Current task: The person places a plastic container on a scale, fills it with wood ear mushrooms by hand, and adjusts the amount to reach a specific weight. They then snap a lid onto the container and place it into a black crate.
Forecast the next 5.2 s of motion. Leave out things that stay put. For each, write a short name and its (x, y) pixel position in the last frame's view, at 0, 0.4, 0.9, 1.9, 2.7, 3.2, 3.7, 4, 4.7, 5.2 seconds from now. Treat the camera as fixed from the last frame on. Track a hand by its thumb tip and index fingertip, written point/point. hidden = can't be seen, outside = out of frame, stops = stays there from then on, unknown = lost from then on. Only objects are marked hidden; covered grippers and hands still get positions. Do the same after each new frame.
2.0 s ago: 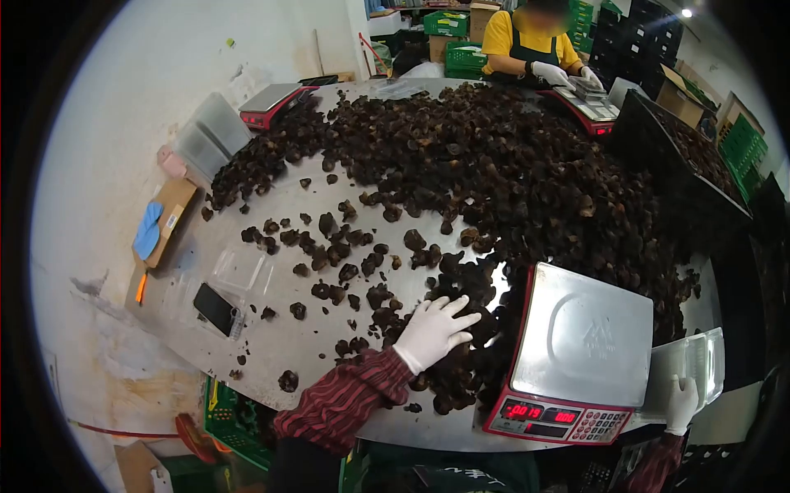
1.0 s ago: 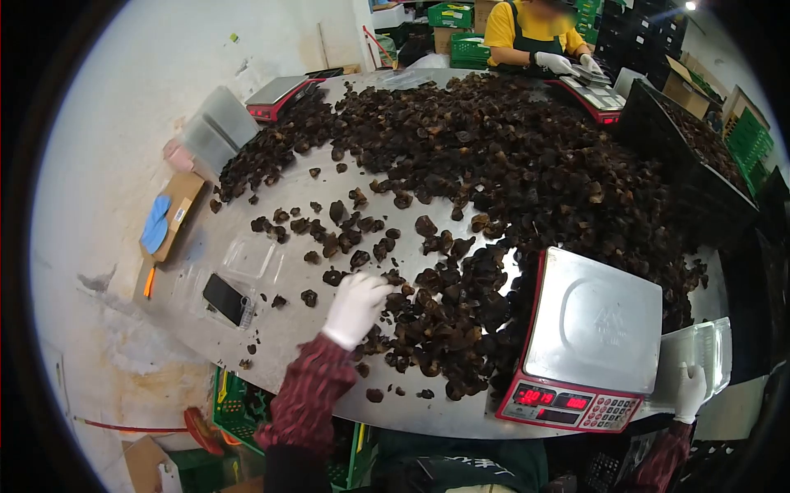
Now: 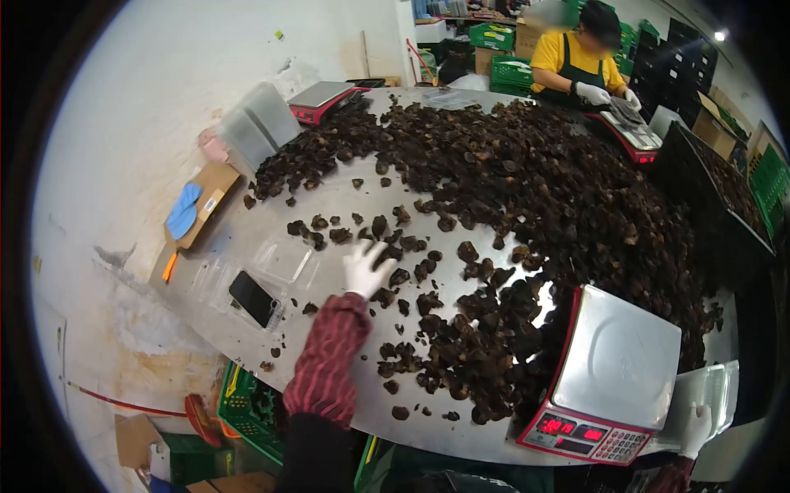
clear plastic clamshell container: (705, 402) (705, 402) (705, 402) (705, 402) (705, 402) (705, 402) (704, 401) (703, 401) (628, 356) (621, 356)
left hand: (394, 264)/(386, 245) (340, 217)/(333, 204) (396, 251)/(399, 240) (496, 310)/(519, 299) (503, 396)/(512, 372) (463, 331)/(464, 323) (497, 281)/(505, 282) (489, 356)/(500, 352) (364, 395)/(369, 387) (480, 383)/(485, 351)
right hand: (694, 405)/(696, 415) (696, 409)/(697, 416) (696, 414)/(696, 420) (691, 411)/(694, 415) (694, 406)/(697, 412) (694, 405)/(696, 414) (696, 408)/(697, 415) (695, 413)/(697, 416) (608, 427)/(619, 423) (659, 416)/(660, 416)

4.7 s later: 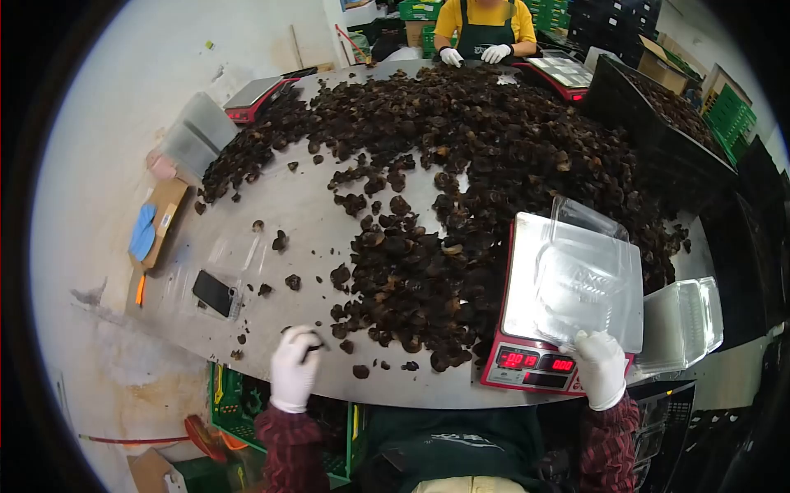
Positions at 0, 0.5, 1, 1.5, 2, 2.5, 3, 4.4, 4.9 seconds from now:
clear plastic clamshell container: (580, 277) (574, 280) (574, 280) (574, 280) (574, 280) (574, 280) (574, 280) (564, 284) (545, 278)
handful of wood ear mushrooms: hidden hidden hidden hidden hidden hidden (434, 313) (482, 280) (549, 309)
left hand: (314, 353)/(316, 344) (424, 324)/(421, 291) (442, 290)/(443, 279) (448, 323)/(450, 297) (436, 310)/(436, 295) (456, 281)/(459, 275) (305, 341)/(301, 312) (480, 292)/(485, 274) (501, 317)/(515, 282)
right hand: (572, 352)/(581, 346) (630, 335)/(631, 335) (627, 335)/(626, 337) (629, 337)/(626, 343) (606, 332)/(610, 332) (616, 329)/(612, 334) (613, 326)/(610, 330) (603, 327)/(595, 335) (596, 321)/(587, 330)

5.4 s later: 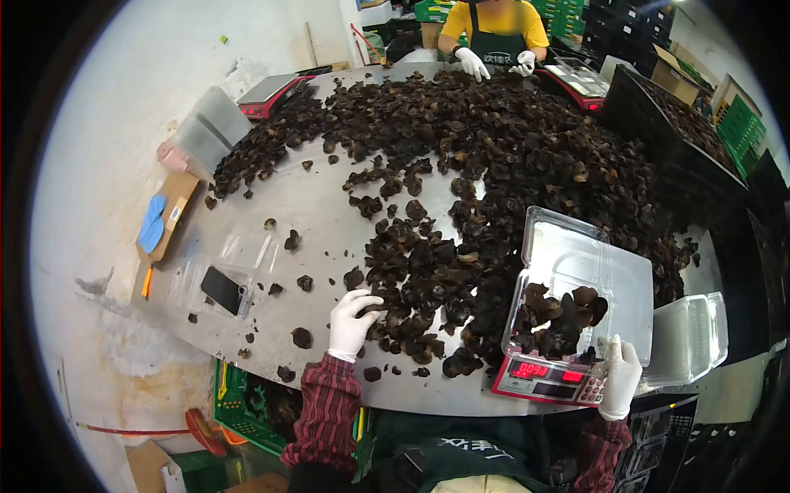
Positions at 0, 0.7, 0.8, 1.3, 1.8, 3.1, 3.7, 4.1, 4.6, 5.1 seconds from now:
clear plastic clamshell container: (559, 292) (559, 293) (560, 294) (559, 292) (559, 292) (559, 292) (559, 292) (559, 292) (564, 290) (555, 314)
wood ear mushroom piece: hidden hidden hidden hidden hidden hidden (437, 291) (503, 286) hidden hidden
left hand: (379, 315)/(380, 300) (442, 287)/(446, 275) (397, 293)/(400, 285) (396, 272)/(399, 251) (412, 263)/(418, 250) (552, 308)/(570, 291) (435, 295)/(441, 284) (487, 287)/(501, 276) (546, 271)/(559, 254) (544, 270)/(552, 244)
right hand: (617, 336)/(604, 344) (609, 336)/(600, 345) (609, 335)/(599, 343) (616, 339)/(607, 344) (615, 342)/(624, 332) (610, 339)/(614, 333) (625, 342)/(626, 341) (619, 343)/(617, 341) (618, 346)/(617, 346) (634, 347)/(600, 370)

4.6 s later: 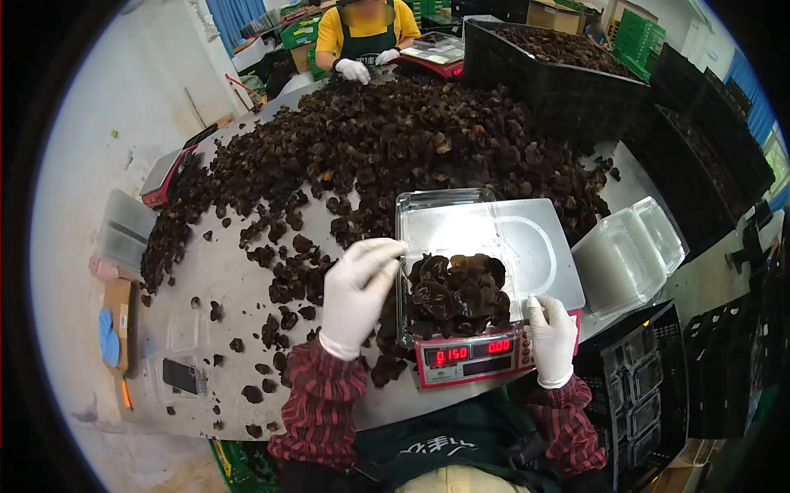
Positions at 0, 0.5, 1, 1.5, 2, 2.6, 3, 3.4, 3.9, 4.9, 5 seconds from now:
clear plastic clamshell container: (453, 267) (456, 292) (429, 294) (627, 384) (637, 361) hidden hidden hidden hidden hidden hidden
clear plastic clamshell container: hidden hidden (636, 246) (636, 246) (636, 246) (636, 246) (632, 252) (640, 237) (486, 264) stops
handful of wood ear mushrooms: (457, 295) (457, 295) (439, 295) (634, 385) hidden hidden hidden hidden hidden hidden hidden
left hand: (394, 265)/(401, 244) (393, 265)/(394, 236) (407, 343)/(384, 297) (479, 379)/(479, 347) (437, 394)/(445, 383) (364, 367)/(364, 351) (378, 353)/(372, 326) (337, 316)/(337, 308) (373, 280)/(376, 265) (362, 325)/(355, 309) (357, 319)/(352, 306)
right hand: (529, 303)/(530, 302) (542, 301)/(514, 335) (510, 321)/(503, 331) (676, 390)/(673, 398) (685, 348)/(678, 357) (633, 252)/(638, 257) (620, 268)/(627, 271) (631, 278)/(632, 282) (512, 338)/(526, 313) (535, 307)/(537, 302) (535, 307)/(537, 303)

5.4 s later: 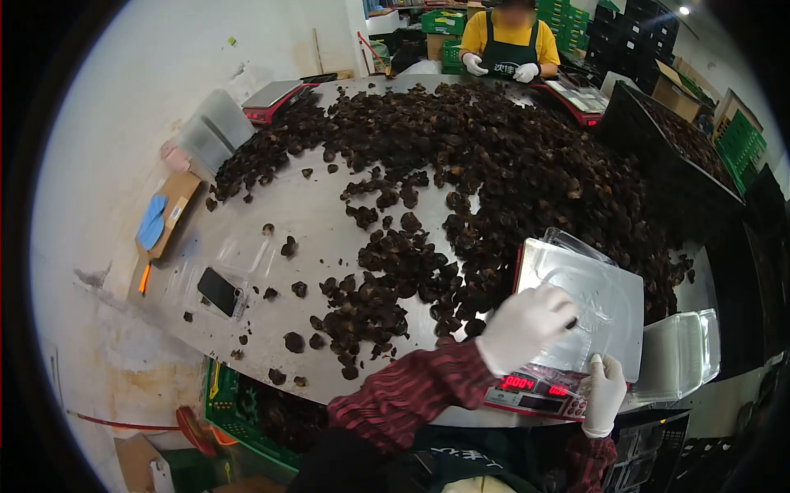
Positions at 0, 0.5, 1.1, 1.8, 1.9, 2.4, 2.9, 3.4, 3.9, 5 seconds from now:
handful of wood ear mushrooms: (549, 323) (550, 345) (550, 345) (550, 345) (550, 345) (550, 345) (550, 345) (550, 345) (550, 345) hidden
handful of wood ear mushrooms: (395, 256) (403, 251) (476, 269) (556, 330) (556, 330) (556, 330) (556, 330) (556, 330) (556, 330) hidden
left hand: (554, 333)/(567, 311) (418, 261)/(415, 232) (475, 287)/(484, 273) (402, 324)/(395, 297) (417, 350)/(418, 330) (395, 344)/(385, 319) (400, 314)/(399, 289) (433, 365)/(428, 335) (435, 341)/(438, 332) (361, 338)/(363, 329)

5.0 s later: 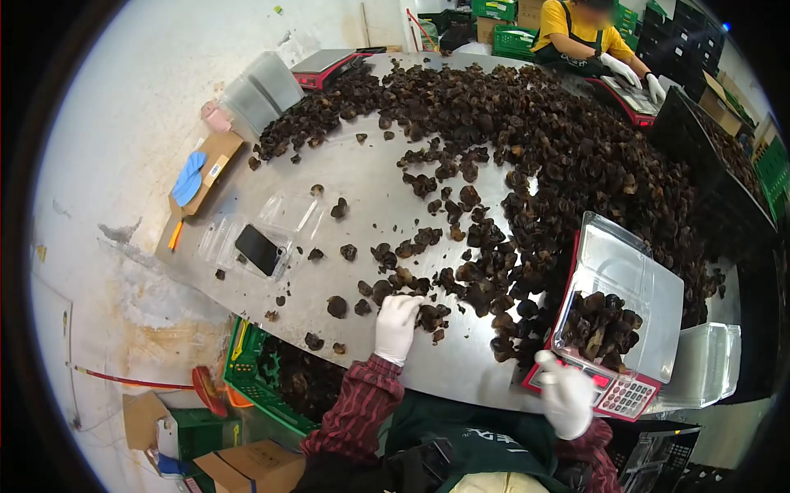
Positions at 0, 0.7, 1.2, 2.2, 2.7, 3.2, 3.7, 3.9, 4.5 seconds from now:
left hand: (413, 308)/(417, 298) (382, 335)/(374, 316) (384, 299)/(380, 289) (578, 299)/(592, 284) (594, 345)/(611, 313) (483, 294)/(492, 269) (410, 294)/(413, 279) (440, 300)/(454, 266) (540, 278)/(549, 270)
right hand: (546, 374)/(549, 358) (423, 324)/(432, 302) (452, 347)/(461, 325) (664, 357)/(665, 353) (637, 355)/(632, 357) (656, 357)/(643, 362) (665, 362)/(652, 364) (661, 359)/(648, 361) (652, 355)/(649, 355)

